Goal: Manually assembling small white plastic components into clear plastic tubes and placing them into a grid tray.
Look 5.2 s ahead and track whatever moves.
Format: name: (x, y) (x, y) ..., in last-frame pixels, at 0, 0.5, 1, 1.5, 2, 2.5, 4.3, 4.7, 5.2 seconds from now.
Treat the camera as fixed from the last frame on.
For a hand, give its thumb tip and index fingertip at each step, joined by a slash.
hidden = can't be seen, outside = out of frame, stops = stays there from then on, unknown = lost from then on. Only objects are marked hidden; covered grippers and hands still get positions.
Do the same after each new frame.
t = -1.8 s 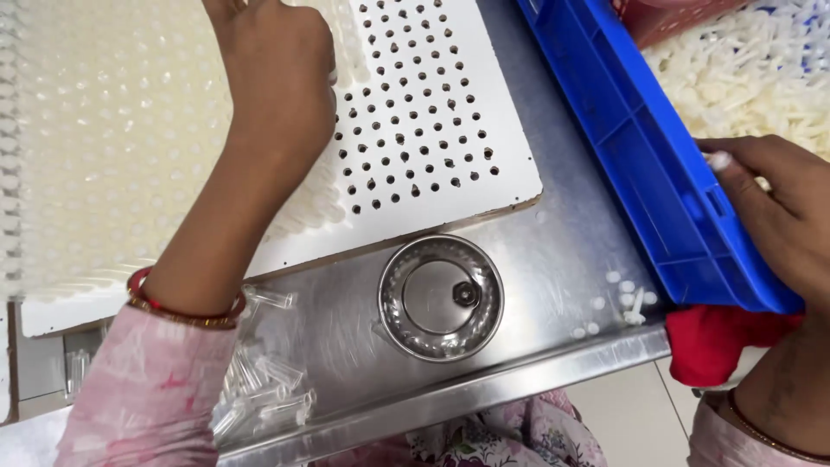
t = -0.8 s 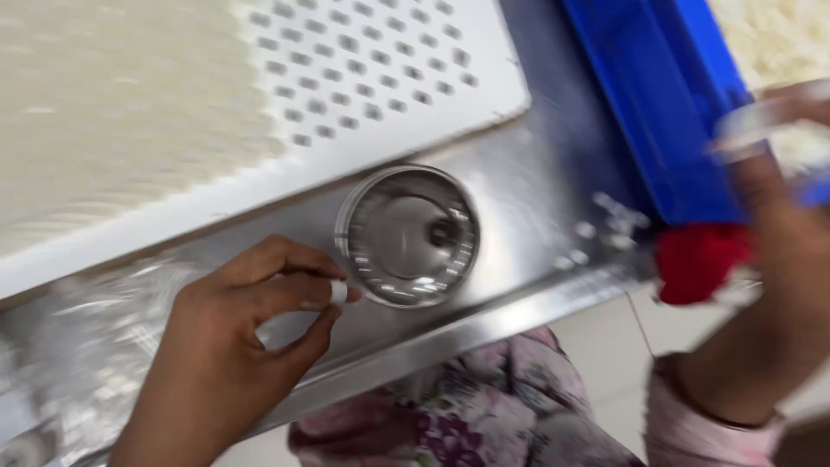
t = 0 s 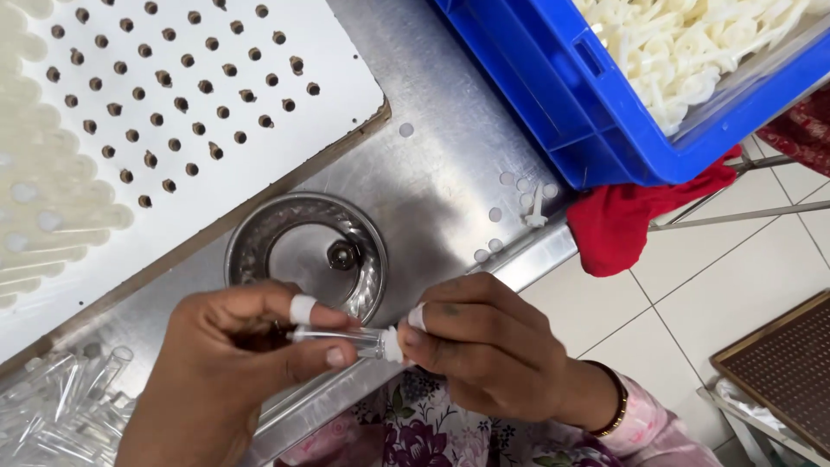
clear plastic tube: hidden hidden hidden hidden (284, 325) (327, 284) hidden hidden hidden
white plastic plunger: hidden hidden hidden hidden (431, 228) (402, 296) hidden hidden hidden
clear plastic tube: hidden hidden hidden hidden hidden hidden (159, 348) (231, 325) (323, 296)
white plastic plunger: hidden hidden hidden hidden hidden hidden hidden (450, 219) (439, 290)
left hand: (340, 353)/(338, 323) (124, 106)/(124, 110) (25, 53)/outside (149, 351)/(125, 345) (295, 333)/(288, 313) (346, 298)/(341, 267) (185, 359)/(146, 330) (330, 313)/(331, 287) (353, 302)/(341, 277)
right hand: (394, 344)/(407, 338) (621, 74)/outside unknown

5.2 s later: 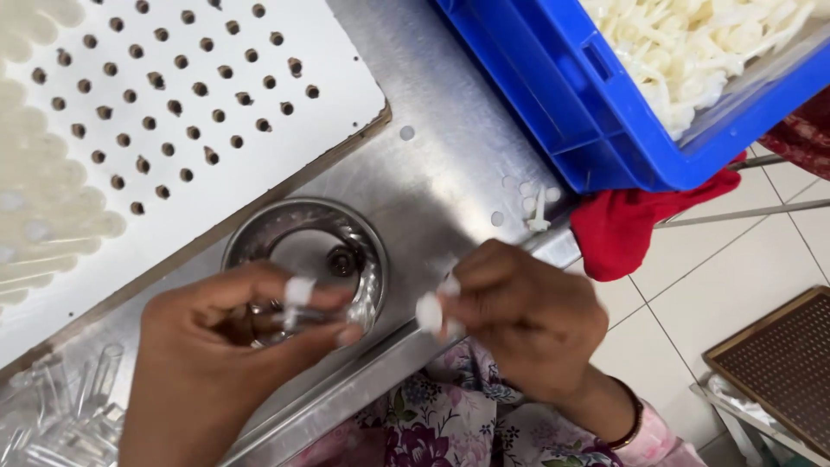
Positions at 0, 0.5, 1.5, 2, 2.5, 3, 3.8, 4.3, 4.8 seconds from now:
clear plastic tube: (311, 318) (319, 363) hidden hidden hidden hidden hidden hidden hidden
white plastic plunger: (432, 313) (387, 349) hidden hidden hidden hidden hidden hidden hidden
clear plastic tube: hidden hidden hidden (127, 363) (227, 356) (335, 349) outside hidden hidden
left hand: (342, 323)/(330, 298) (344, 372)/(330, 348) (37, 56)/outside (159, 366)/(122, 358) (313, 296)/(334, 259) (324, 363)/(321, 331) (96, 12)/(102, 4) (67, 60)/(38, 6) (166, 411)/(156, 389)
right hand: (442, 314)/(451, 301) (396, 353)/(397, 338) outside unknown

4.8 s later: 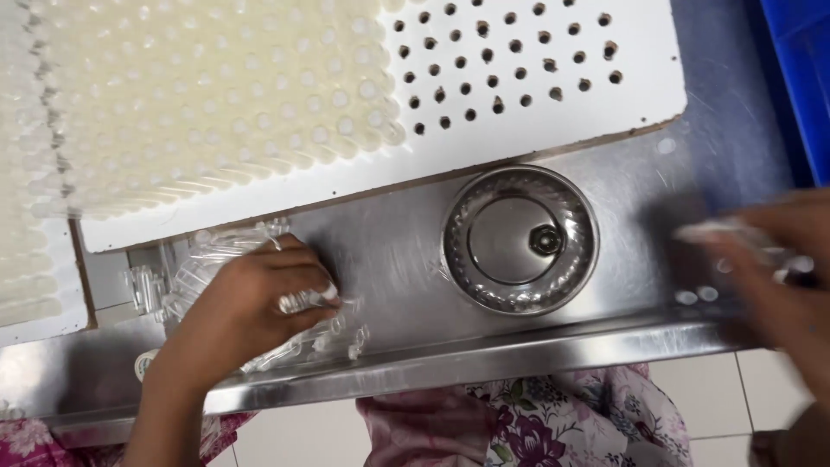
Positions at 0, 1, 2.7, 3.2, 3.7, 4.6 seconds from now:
clear plastic tube: (306, 301) (497, 313) hidden hidden hidden hidden
white plastic plunger: (720, 233) (614, 346) hidden hidden hidden hidden
clear plastic tube: hidden hidden (290, 222) (341, 235) (393, 262) (495, 315)
left hand: (330, 314)/(329, 293) (499, 327)/(510, 288) (290, 251)/(277, 232) (350, 247)/(344, 215) (499, 254)/(510, 235) (487, 326)/(487, 298)
right hand: (677, 249)/(684, 226) (611, 340)/(631, 344) unknown

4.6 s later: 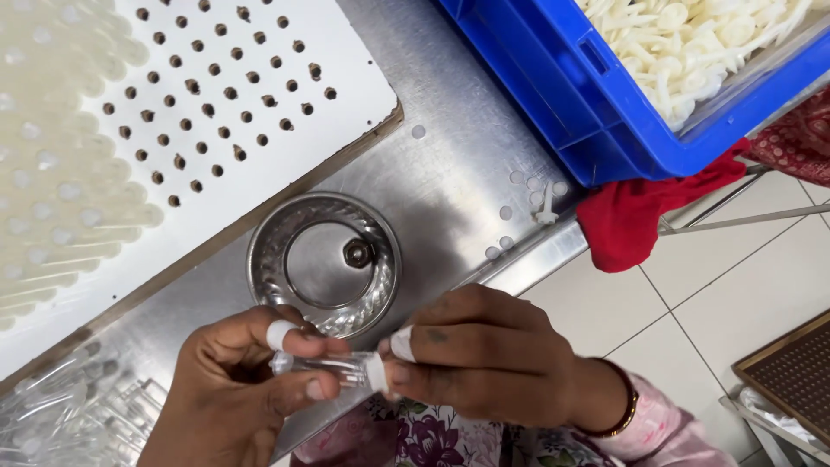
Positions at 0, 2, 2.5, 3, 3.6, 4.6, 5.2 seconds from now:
clear plastic tube: hidden (176, 370) (229, 358) (275, 348) (339, 334) hidden hidden
left hand: (324, 381)/(314, 353) (205, 369)/(160, 356) (247, 367)/(230, 332) (357, 282)/(356, 260) (350, 349)/(337, 323) (146, 261)/(104, 205) (199, 402)/(179, 375)

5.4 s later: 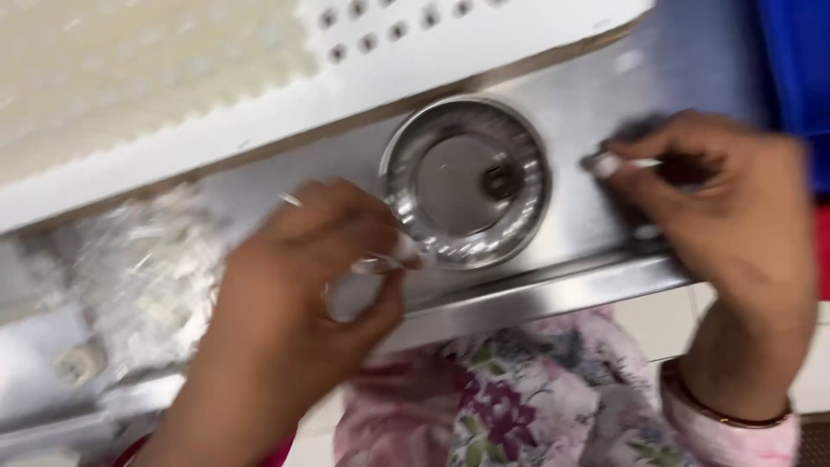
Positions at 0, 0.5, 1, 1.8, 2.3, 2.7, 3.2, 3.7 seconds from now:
clear plastic tube: (383, 263) (435, 255) (478, 248) outside hidden hidden hidden hidden
white plastic plunger: (629, 163) (645, 192) (577, 274) hidden hidden hidden hidden hidden
white plastic plunger: hidden hidden hidden hidden hidden hidden (678, 169) (652, 191)
left hand: (401, 282)/(410, 247) (489, 236)/(516, 209) (485, 265)/(483, 240) outside outside (304, 287)/(297, 265) (401, 289)/(393, 272) (520, 211)/(508, 192)
right hand: (622, 178)/(625, 162) (652, 191)/(662, 202) (582, 284)/(618, 292) outside outside unknown

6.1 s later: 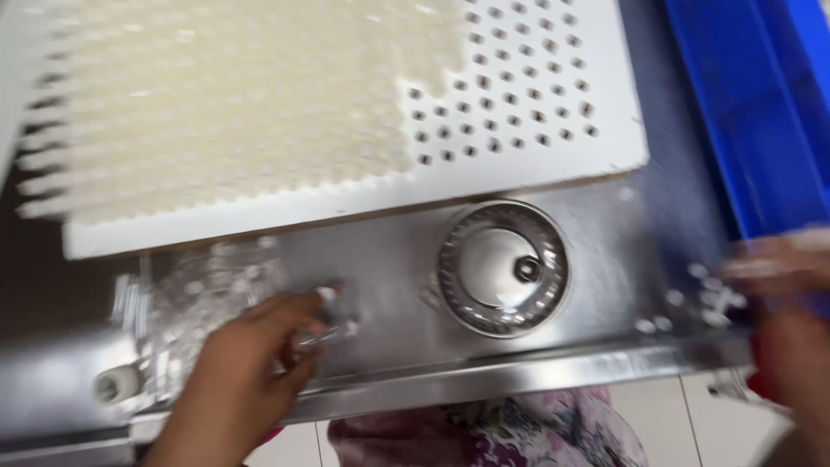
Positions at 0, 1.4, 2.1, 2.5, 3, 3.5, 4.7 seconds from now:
clear plastic tube: (324, 336) (485, 347) (417, 111) hidden hidden hidden hidden
white plastic plunger: (759, 269) (574, 371) hidden hidden hidden hidden hidden
clear plastic tube: hidden hidden hidden hidden hidden (378, 285) (483, 344)
left hand: (314, 362)/(321, 325) (485, 352)/(491, 331) (424, 119)/(424, 98) (398, 265)/(388, 247) (419, 333)/(407, 322) (384, 297)/(378, 274) (489, 360)/(491, 333)
right hand: (705, 279)/(709, 265) (579, 368)/(592, 364) outside (808, 207)/(818, 168) (821, 178)/(797, 174) unknown

